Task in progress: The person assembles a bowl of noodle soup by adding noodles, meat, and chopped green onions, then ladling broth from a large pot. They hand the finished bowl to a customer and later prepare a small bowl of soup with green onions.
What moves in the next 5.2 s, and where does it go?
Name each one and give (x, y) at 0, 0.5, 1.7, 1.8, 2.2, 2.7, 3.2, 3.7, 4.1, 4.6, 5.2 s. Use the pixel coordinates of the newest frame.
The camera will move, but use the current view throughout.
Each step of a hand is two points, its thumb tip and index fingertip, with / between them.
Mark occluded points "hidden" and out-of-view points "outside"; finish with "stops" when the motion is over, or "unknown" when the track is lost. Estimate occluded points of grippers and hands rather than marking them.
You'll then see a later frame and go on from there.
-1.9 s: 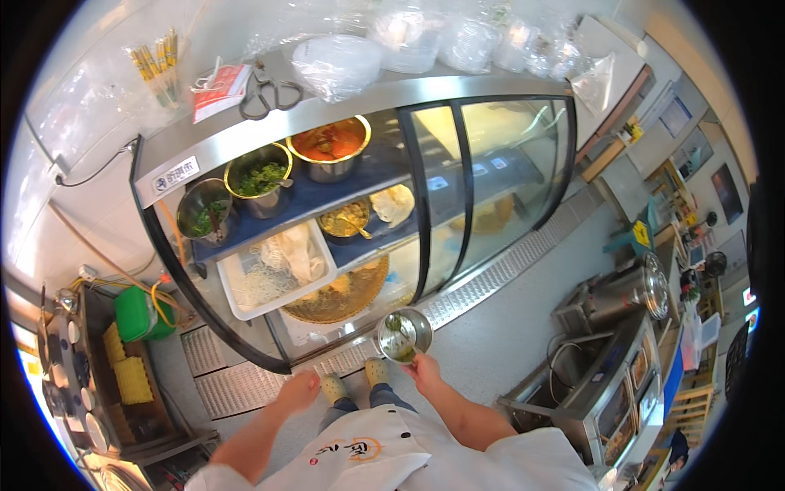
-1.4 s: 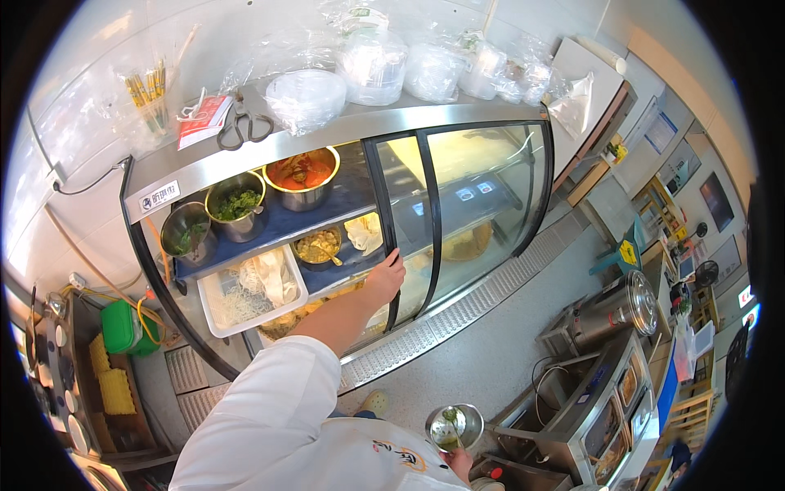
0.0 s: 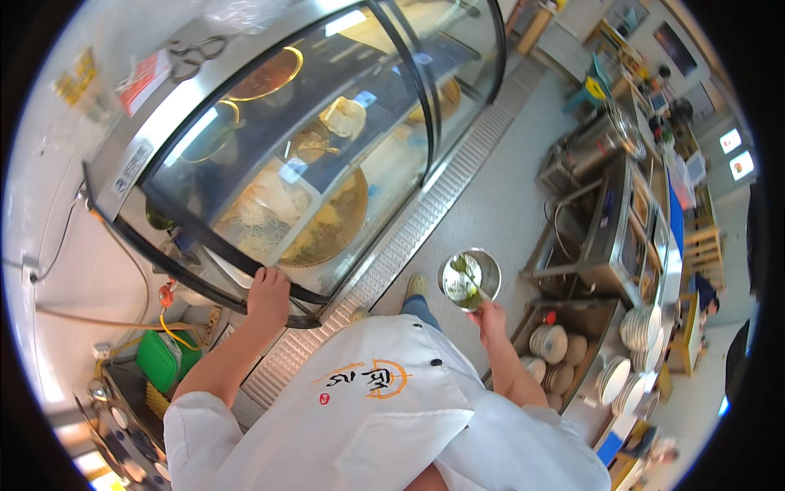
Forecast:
round steel pot with green onion bits and spoon: (471, 279) (505, 260) (585, 162) (584, 142) (574, 94) (588, 62) (588, 43) (594, 38) (588, 19) (580, 5) (589, 5)
black-framed sliding glass door: (298, 157) (349, 136) hidden hidden hidden hidden hidden hidden hidden hidden hidden
left hand: (283, 298)/(278, 283) (374, 281)/(359, 266) (566, 135)/(563, 139) (571, 117)/(569, 122) (554, 79)/(553, 82) (545, 57)/(543, 58) (553, 34)/(550, 35) (563, 11)/(561, 12) outside outside outside
right hand: (480, 302)/(476, 300) (514, 282)/(510, 281) (585, 171)/(579, 172) (587, 151)/(583, 152) (581, 103)/(578, 106) (595, 70)/(593, 72) (592, 47)/(591, 48) (598, 42)/(598, 42) (593, 22)/(593, 22) (584, 6)/(584, 7) (594, 8)/(592, 8)

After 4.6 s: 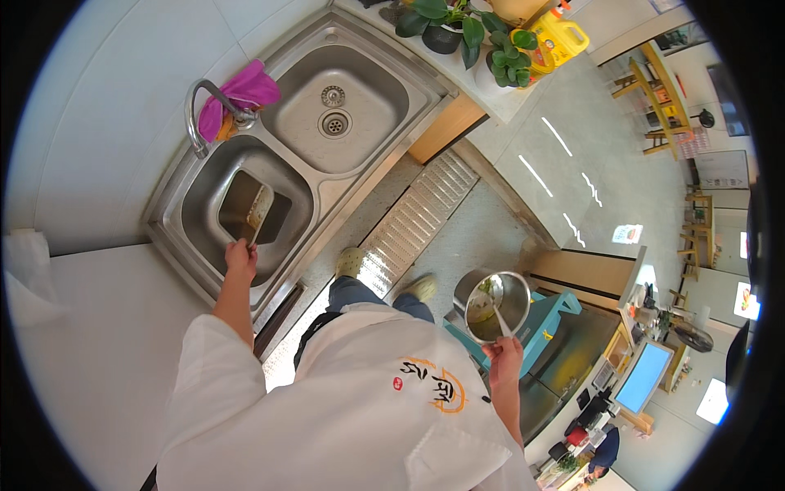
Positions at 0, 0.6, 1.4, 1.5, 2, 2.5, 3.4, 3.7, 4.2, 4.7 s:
round steel pot with green onion bits and spoon: (493, 306) (593, 198) (633, 166) (639, 164) (655, 178) (681, 184) (701, 190) (704, 190) (709, 183) (713, 152)
square steel food pan: (254, 209) (464, 143) (585, 88) (592, 80) (625, 102) (644, 116) (677, 144) (684, 147) (687, 135) (687, 123)
left hand: (246, 239)/(244, 238) (497, 156)/(495, 147) (614, 86)/(611, 84) (620, 80)/(618, 78) (650, 97)/(649, 96) (662, 114)/(660, 111) (690, 140)/(689, 138) (695, 142)/(694, 141) (699, 135)/(698, 133) (700, 125)/(699, 123)
right hand: (501, 337)/(498, 336) (603, 224)/(597, 218) (637, 181)/(632, 179) (641, 176)/(636, 174) (656, 185)/(652, 184) (680, 191)/(678, 190) (700, 195)/(699, 194) (703, 195)/(703, 195) (710, 189)/(709, 189) (715, 161)/(715, 160)

